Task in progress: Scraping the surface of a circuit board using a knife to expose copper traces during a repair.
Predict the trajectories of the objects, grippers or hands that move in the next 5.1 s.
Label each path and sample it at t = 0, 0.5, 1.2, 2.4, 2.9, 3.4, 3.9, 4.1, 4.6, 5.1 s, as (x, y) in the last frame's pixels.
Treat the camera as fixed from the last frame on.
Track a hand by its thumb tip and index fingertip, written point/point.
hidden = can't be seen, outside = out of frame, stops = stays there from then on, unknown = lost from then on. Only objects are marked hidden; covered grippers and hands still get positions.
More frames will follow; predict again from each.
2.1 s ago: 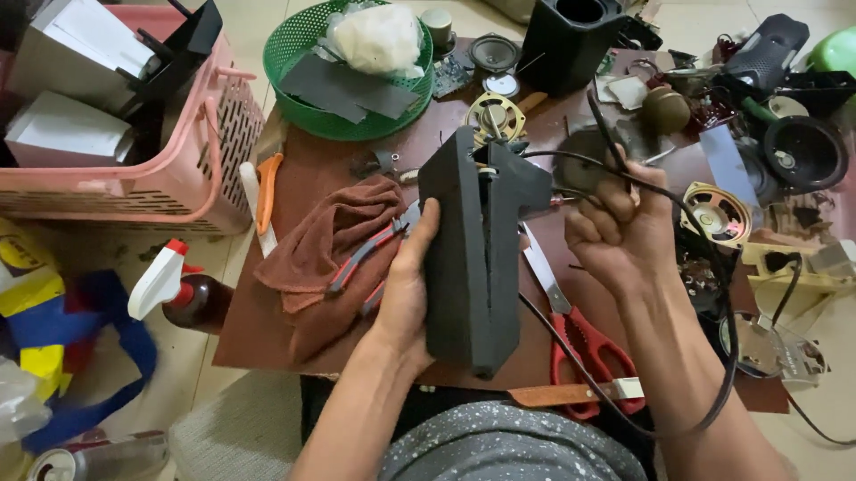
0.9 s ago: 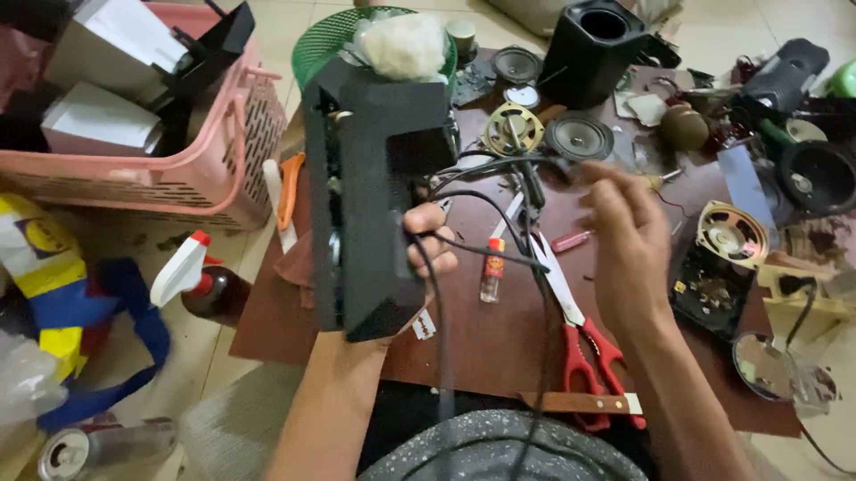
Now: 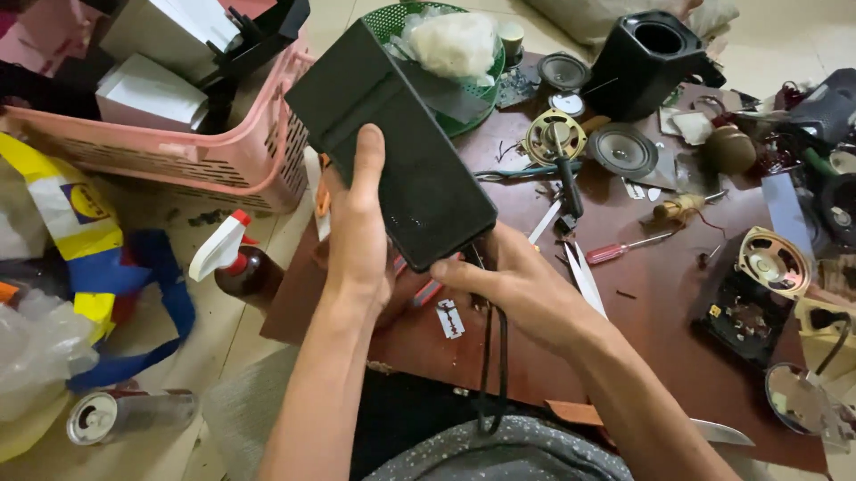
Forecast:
black speaker housing with cable: (392, 144) (254, 140) (168, 265) (280, 275) stops
small blue circuit board: (516, 87) (516, 87) (516, 87) (516, 87) (516, 87) (542, 125) (568, 242) (545, 237) (528, 241) (584, 282)
red and clear lighter: (529, 282) (529, 282) (529, 282) (529, 282) (529, 282) (529, 282) (529, 282) (529, 282) (580, 265) (670, 245)
left hand: (379, 112)/(343, 138) (228, 119)/(267, 121) (180, 251)/(119, 265) (390, 116)/(395, 140) (530, 175)/(537, 186) (540, 191)/(544, 196) (548, 225)/(536, 220) (527, 228)/(510, 218) (513, 242)/(496, 222) (562, 270)/(551, 254)
right hand: (439, 274)/(434, 254) (333, 271)/(327, 227) (331, 318)/(321, 308) (533, 161)/(527, 156) (524, 140)/(529, 140) (546, 132)/(536, 135) (570, 248)/(585, 245) (559, 277)/(576, 261) (588, 285)/(594, 265) (650, 265)/(667, 256)

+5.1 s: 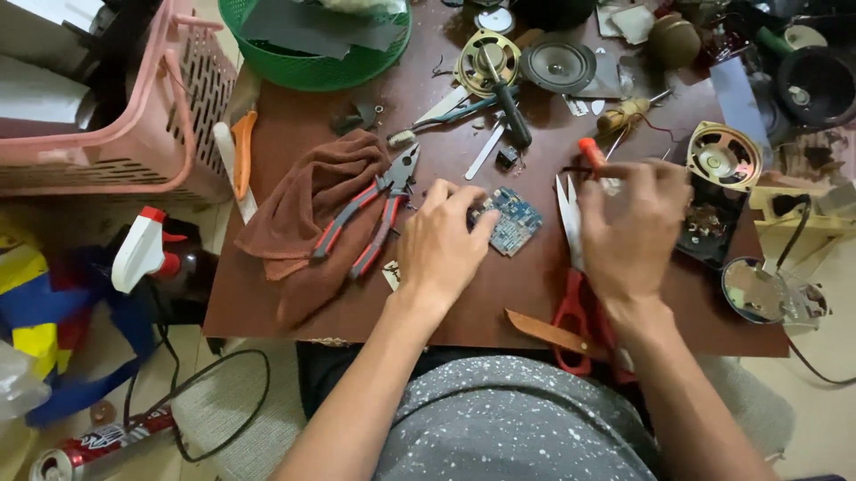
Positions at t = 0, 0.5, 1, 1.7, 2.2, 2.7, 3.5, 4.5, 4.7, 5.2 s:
small blue circuit board: (510, 220) (485, 221) (484, 210) (491, 204) (494, 204) (498, 210) (498, 210) (493, 208) (489, 212) (489, 214)
wooden-handled knife: (588, 347) (588, 347) (588, 347) (588, 347) (588, 347) (588, 347) (535, 210) (368, 177) (373, 186) (376, 197)
red and clear lighter: (598, 163) (567, 149) stops
red and grey pliers: (374, 207) (396, 189) (390, 212) (390, 212) (399, 197) (338, 183) (365, 183) stops
orange-handled brush: (243, 134) (243, 134) (239, 127) (261, 128) stops
left hand: (492, 211)/(482, 196) (415, 200)/(395, 181) (277, 168)/(242, 157) (359, 157)/(355, 150) (405, 208)/(395, 176) (344, 154)/(336, 145) (451, 181)/(454, 178) (428, 180)/(424, 178) (427, 190)/(428, 194) (456, 200)/(463, 197)
right hand: (585, 188)/(600, 176) (473, 230)/(485, 189) (461, 216)/(486, 181) (459, 209)/(492, 171) (469, 208)/(493, 172) (525, 184)/(529, 159) (526, 240)/(532, 236) (505, 219)/(487, 168) (490, 239)/(477, 181) (467, 229)/(486, 185)

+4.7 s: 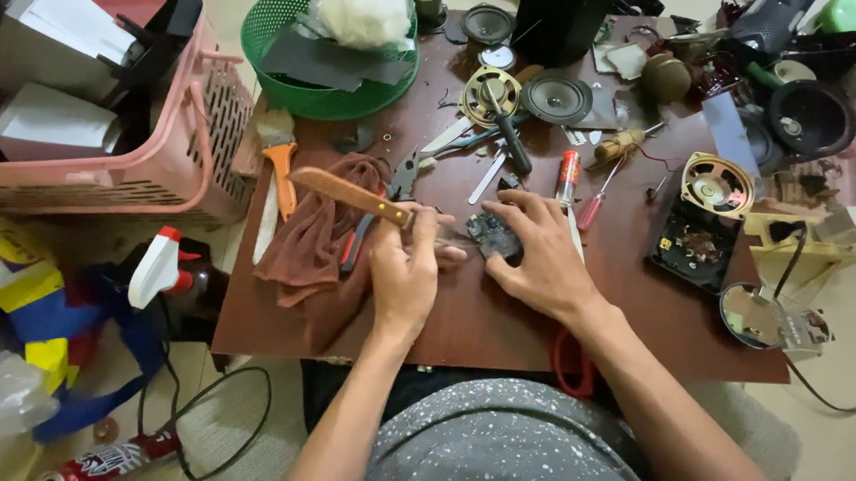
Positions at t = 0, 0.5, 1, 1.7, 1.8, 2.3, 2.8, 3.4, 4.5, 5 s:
wooden-handled knife: (391, 211) (395, 221) (405, 192) (405, 197) (403, 194) (408, 194) (404, 183) (403, 179) (411, 178) (412, 185)
left hand: (436, 213)/(437, 218) (463, 223)/(470, 220) (479, 216)/(467, 212) (474, 211)/(473, 207) (468, 209)/(469, 207) (473, 214)/(475, 206) (468, 217)/(470, 222) (470, 215)/(472, 211) (470, 216)/(474, 212) (478, 225)/(480, 225)
right hand: (495, 261)/(483, 206) (473, 251)/(491, 209) stops

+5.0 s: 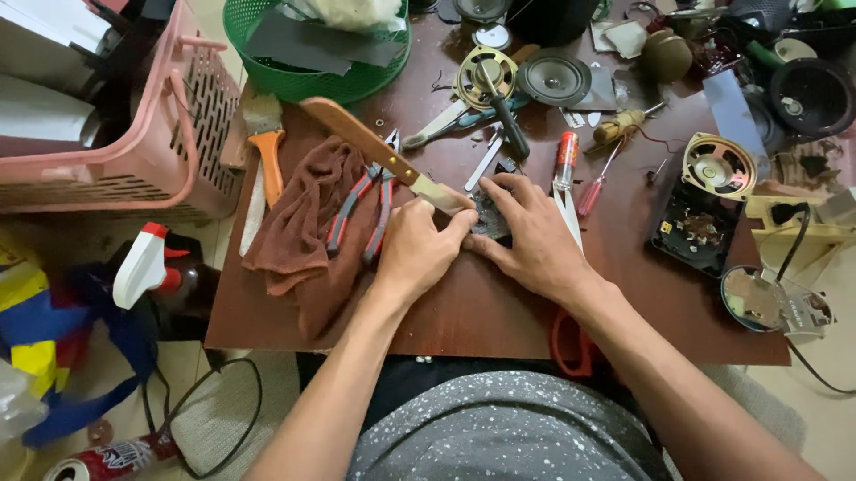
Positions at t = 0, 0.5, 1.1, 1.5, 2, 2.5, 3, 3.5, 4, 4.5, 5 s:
small blue circuit board: (490, 215) (490, 216) (490, 215) (490, 214) (490, 215) (492, 217) (492, 213) (490, 217) (501, 223) (501, 225) (499, 230)
wooden-handled knife: (405, 172) (423, 174) (416, 173) (413, 174) (415, 164) (422, 175) (410, 164) (366, 175) (372, 174) (405, 175) (402, 169)
left hand: (475, 212)/(476, 212) (477, 210)/(474, 207) (472, 211)/(474, 205) (476, 208)/(476, 208) (474, 211)/(477, 207) (475, 210)/(477, 207) (478, 208)/(479, 208) (456, 196)/(454, 190) (457, 199)/(454, 196) (479, 211)/(473, 205) (471, 211)/(469, 205)
right hand: (470, 238)/(480, 181) (475, 240)/(478, 180) (472, 239)/(476, 182) (471, 239)/(477, 181) (470, 239)/(478, 181) (473, 238)/(479, 180) (471, 239)/(480, 180) (491, 247)/(486, 179) (490, 257)/(500, 185) (475, 242)/(517, 210) (478, 249)/(509, 209)

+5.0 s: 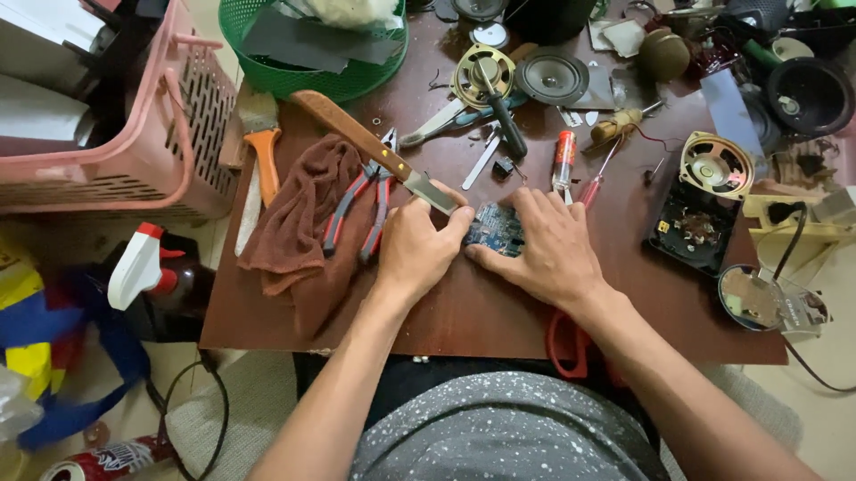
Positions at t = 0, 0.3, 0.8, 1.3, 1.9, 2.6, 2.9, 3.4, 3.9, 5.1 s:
left hand: (467, 211)/(466, 205) (465, 211)/(467, 207) (468, 214)/(473, 217) (469, 214)/(473, 215) (471, 216)/(473, 217) (473, 214)/(474, 212) (474, 214)/(474, 218) stops
right hand: (475, 249)/(507, 209) (472, 254)/(497, 208) (475, 258)/(492, 206) stops

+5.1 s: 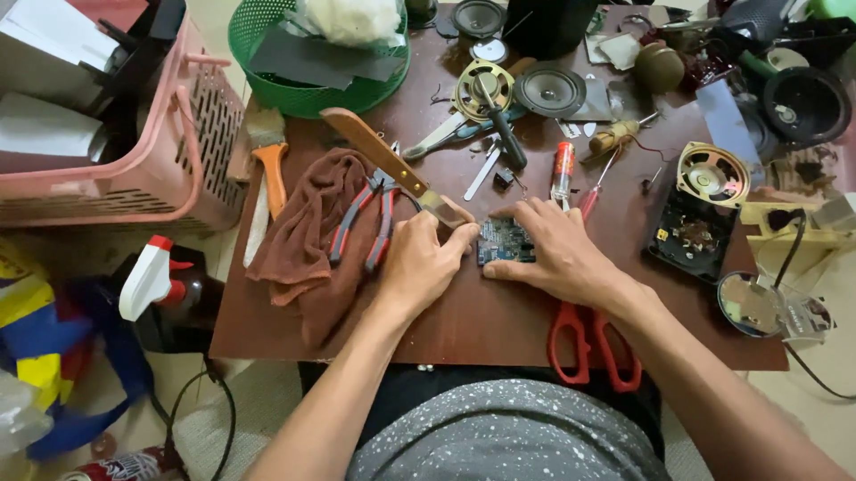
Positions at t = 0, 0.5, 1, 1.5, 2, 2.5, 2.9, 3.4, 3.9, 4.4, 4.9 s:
small blue circuit board: (506, 242) (503, 242) (504, 240) (504, 240) (504, 240) (504, 240) (504, 240) (504, 240) (504, 240) (491, 218) (491, 219)
wooden-handled knife: (411, 183) (411, 172) (421, 117) (332, 111) (217, 177) (219, 171) (228, 172) (371, 103) (392, 139) (396, 157) (404, 142)
left hand: (475, 225)/(476, 232) (479, 218)/(469, 231) (425, 175)/(439, 205) (349, 162)/(374, 187) (227, 209)/(237, 227) (231, 206)/(241, 221) (239, 206)/(248, 224) (373, 155)/(389, 187) (440, 175)/(452, 197) (471, 194)/(470, 194) (466, 197)/(468, 193)
right hand: (482, 273)/(495, 218) (481, 270)/(490, 211) (519, 214)/(526, 190) (670, 162)/(665, 169) (763, 154)/(769, 198) (745, 178)/(740, 201) (752, 162)/(751, 205) (668, 148)/(697, 146) (481, 268)/(506, 204) (471, 246)/(490, 190) (470, 245)/(491, 195)

